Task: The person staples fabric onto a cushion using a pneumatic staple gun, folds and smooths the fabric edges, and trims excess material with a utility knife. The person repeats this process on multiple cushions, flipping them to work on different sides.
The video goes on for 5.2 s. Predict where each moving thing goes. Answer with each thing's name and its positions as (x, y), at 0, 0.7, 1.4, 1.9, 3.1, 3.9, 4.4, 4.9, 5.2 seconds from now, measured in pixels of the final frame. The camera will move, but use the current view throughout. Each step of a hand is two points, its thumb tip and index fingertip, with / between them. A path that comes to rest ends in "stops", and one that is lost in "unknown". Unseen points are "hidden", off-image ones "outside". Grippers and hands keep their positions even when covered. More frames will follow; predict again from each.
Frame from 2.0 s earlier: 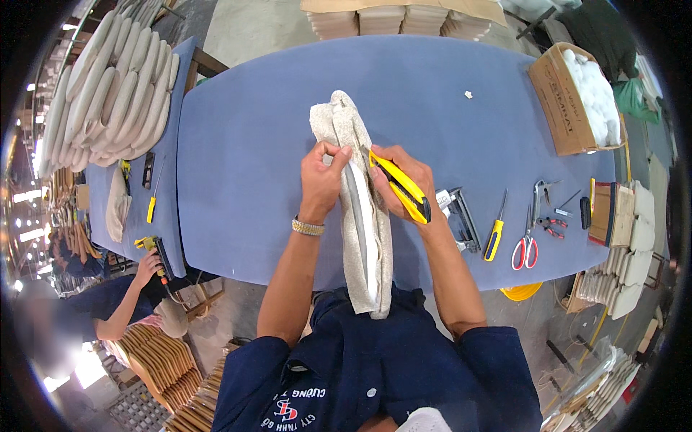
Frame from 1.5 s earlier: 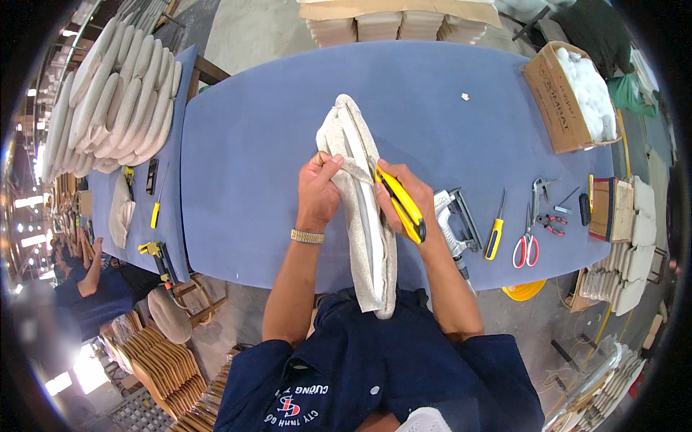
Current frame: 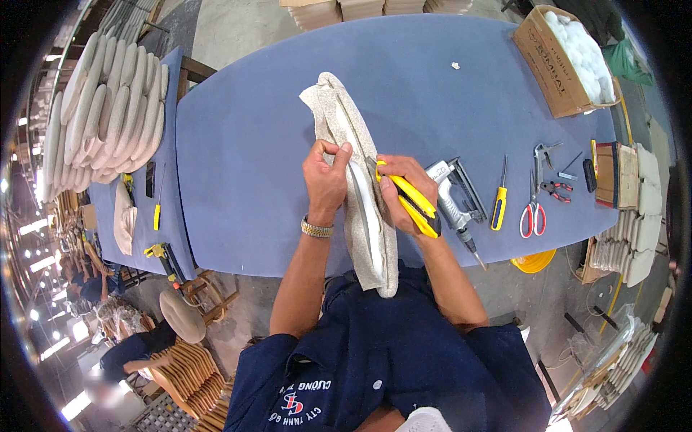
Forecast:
beige fabric-covered cushion: (362, 184) (362, 186) (352, 152) (362, 185) (362, 171) (366, 171) (374, 170) (369, 171) (359, 183)
yellow and black utility knife: (410, 200) (412, 247) (410, 243) (414, 243) (419, 236) (436, 237) (442, 245) (436, 255) (441, 267)
beige fabric strip: (330, 138) (328, 143) (329, 168) (346, 171) (348, 210) (356, 201) (366, 193) (359, 198) (341, 216)
left hand: (348, 145)/(342, 155) (341, 149)/(334, 158) (381, 179)/(354, 195) (364, 170)/(365, 186) (403, 213)/(383, 210) (419, 204)/(406, 202) (416, 185)/(404, 196) (395, 181)/(393, 194) (396, 218)/(388, 222)
right hand: (385, 180)/(382, 171) (392, 225)/(389, 219) (388, 222)/(387, 212) (391, 224)/(390, 216) (408, 229)/(408, 214) (415, 235)/(413, 218) (428, 247)/(428, 230) (428, 260)/(429, 243) (421, 264)/(421, 250)

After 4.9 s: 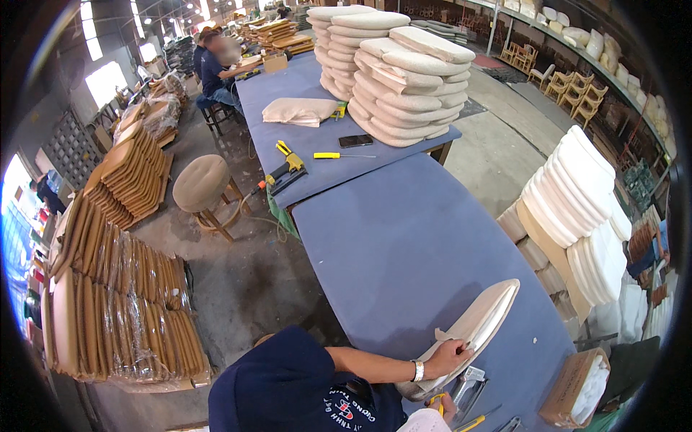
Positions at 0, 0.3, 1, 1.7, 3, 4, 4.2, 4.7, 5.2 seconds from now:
beige fabric-covered cushion: (467, 335) (466, 333) (450, 328) (455, 333) (450, 328) (418, 317) stops
yellow and black utility knife: (440, 406) (436, 414) (418, 411) (406, 420) (406, 415) hidden hidden (490, 398) (490, 398)
beige fabric strip: (444, 338) (442, 334) (427, 343) (424, 343) (424, 341) (467, 348) (476, 349) outside outside
left hand: (472, 353)/(458, 357) (466, 366)/(454, 364) (430, 370)/(419, 363) (435, 360)/(423, 362) (432, 329)/(430, 333) (483, 340)/(473, 333) (470, 340)/(459, 335) (386, 422)/(393, 418) (397, 378)/(403, 372)
right hand: (436, 404)/(443, 397) (431, 402)/(437, 396) (413, 390)/(422, 386) (407, 397)/(414, 395) (403, 393)/(411, 391) (435, 340)/(433, 335) (476, 366)/(474, 347) outside outside

